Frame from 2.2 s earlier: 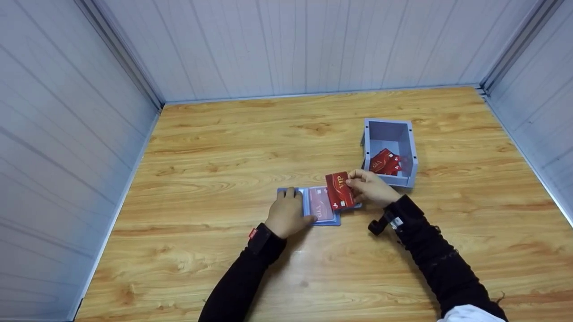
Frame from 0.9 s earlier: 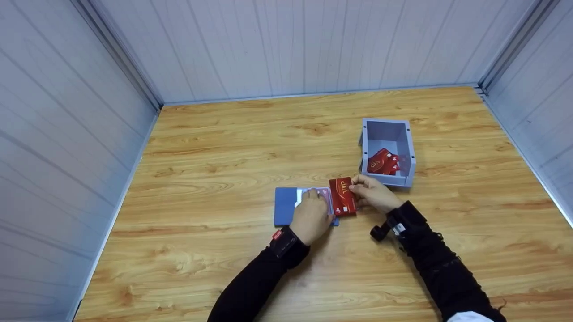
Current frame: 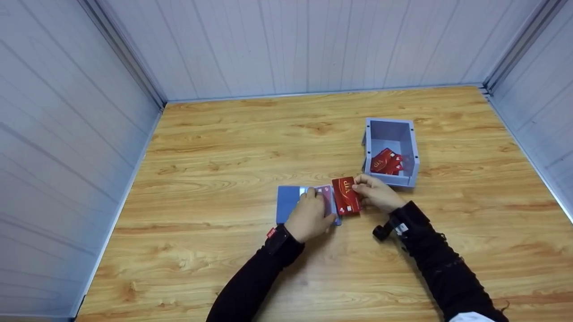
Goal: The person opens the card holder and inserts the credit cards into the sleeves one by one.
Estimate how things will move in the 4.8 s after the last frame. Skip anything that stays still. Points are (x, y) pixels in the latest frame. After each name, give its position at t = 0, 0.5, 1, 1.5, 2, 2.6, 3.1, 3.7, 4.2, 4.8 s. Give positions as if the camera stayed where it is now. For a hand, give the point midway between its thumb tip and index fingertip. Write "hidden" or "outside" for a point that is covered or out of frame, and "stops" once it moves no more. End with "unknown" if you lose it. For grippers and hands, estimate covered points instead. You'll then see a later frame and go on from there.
red VIP card: (346, 196) (346, 196) (345, 196) (335, 197) (324, 201) (316, 202) (310, 203) (307, 202) stops
left hand: (326, 207) (310, 194) (294, 187) (285, 191) stops
right hand: (350, 186) (350, 186) (348, 187) (339, 189) (326, 192) (319, 194) (316, 193) (312, 192) stops

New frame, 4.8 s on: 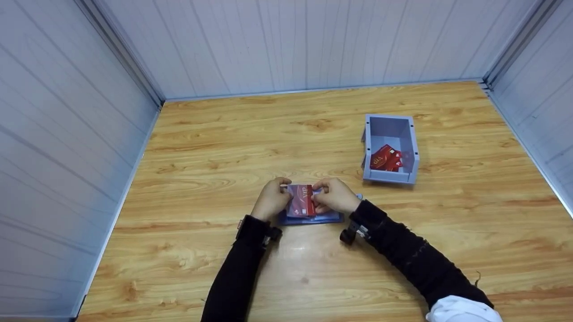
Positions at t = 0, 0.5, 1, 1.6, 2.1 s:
left hand: (288, 188) (290, 187) (292, 190) (292, 193) (297, 196)
right hand: (310, 194) (308, 195) (309, 194) (323, 195) (334, 181)

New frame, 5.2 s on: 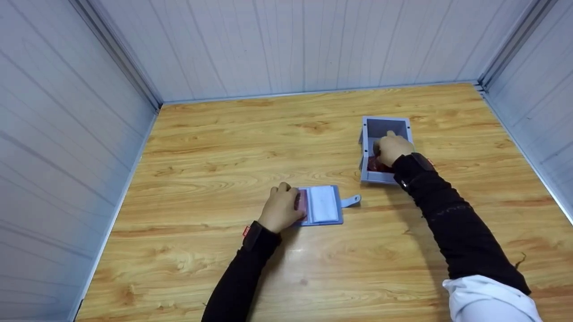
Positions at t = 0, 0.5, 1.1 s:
red VIP card: (379, 158) (384, 157) (388, 141)
right hand: (375, 156) (381, 149) (390, 134)

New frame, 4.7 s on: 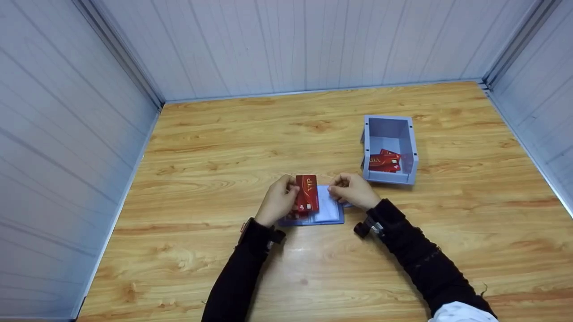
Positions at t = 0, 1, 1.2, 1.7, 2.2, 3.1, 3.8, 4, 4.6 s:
red VIP card: (306, 194) (303, 202) (304, 203) (310, 204) (315, 205) (322, 204) stops
left hand: (296, 186) (293, 189) (295, 189) (298, 191) (302, 192) (308, 193) (309, 193) (309, 193) (303, 204)
right hand: (327, 187) (335, 198) stops

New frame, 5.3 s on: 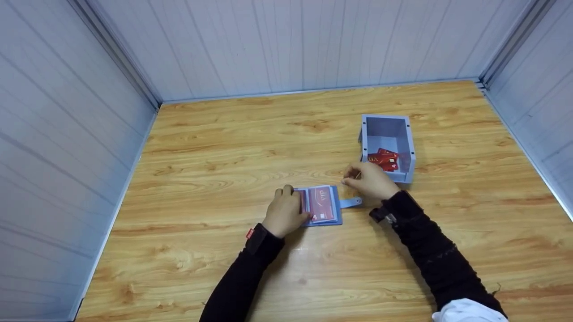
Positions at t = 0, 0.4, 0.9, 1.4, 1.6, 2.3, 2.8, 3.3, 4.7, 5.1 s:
red VIP card: (382, 162) (382, 162) (382, 162) (374, 161) (374, 161) (375, 159) (381, 155) (380, 138) (341, 190) (343, 192)
right hand: (342, 179) (368, 147) (374, 153) (374, 160) (372, 160) (377, 154) (382, 146) (382, 133) (344, 183) (346, 185)

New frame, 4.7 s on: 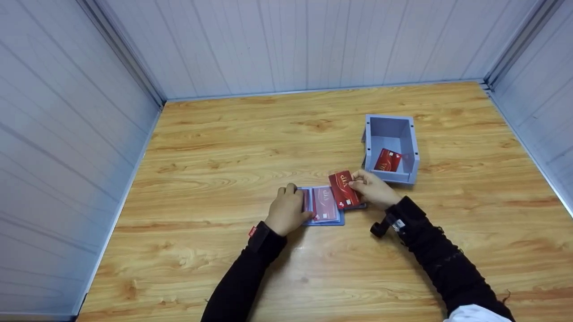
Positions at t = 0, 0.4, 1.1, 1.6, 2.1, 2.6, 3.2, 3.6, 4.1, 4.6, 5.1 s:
red VIP card: (324, 204) (324, 204) (324, 204) (324, 204) (327, 200) (320, 198) (303, 202) (300, 204) stops
red VIP card: (344, 190) (346, 192) (346, 192) (347, 193) (346, 194) (347, 193) (345, 194) (341, 196) (329, 199) (322, 203) (316, 203)
left hand: (305, 204) (305, 203) (323, 204) (330, 209) (332, 210) (321, 196) (299, 186) (291, 190) (289, 194) stops
right hand: (347, 183) (348, 185) (349, 185) (349, 186) (349, 186) (349, 185) (347, 187) (342, 188) (332, 191) (324, 193) (321, 195)

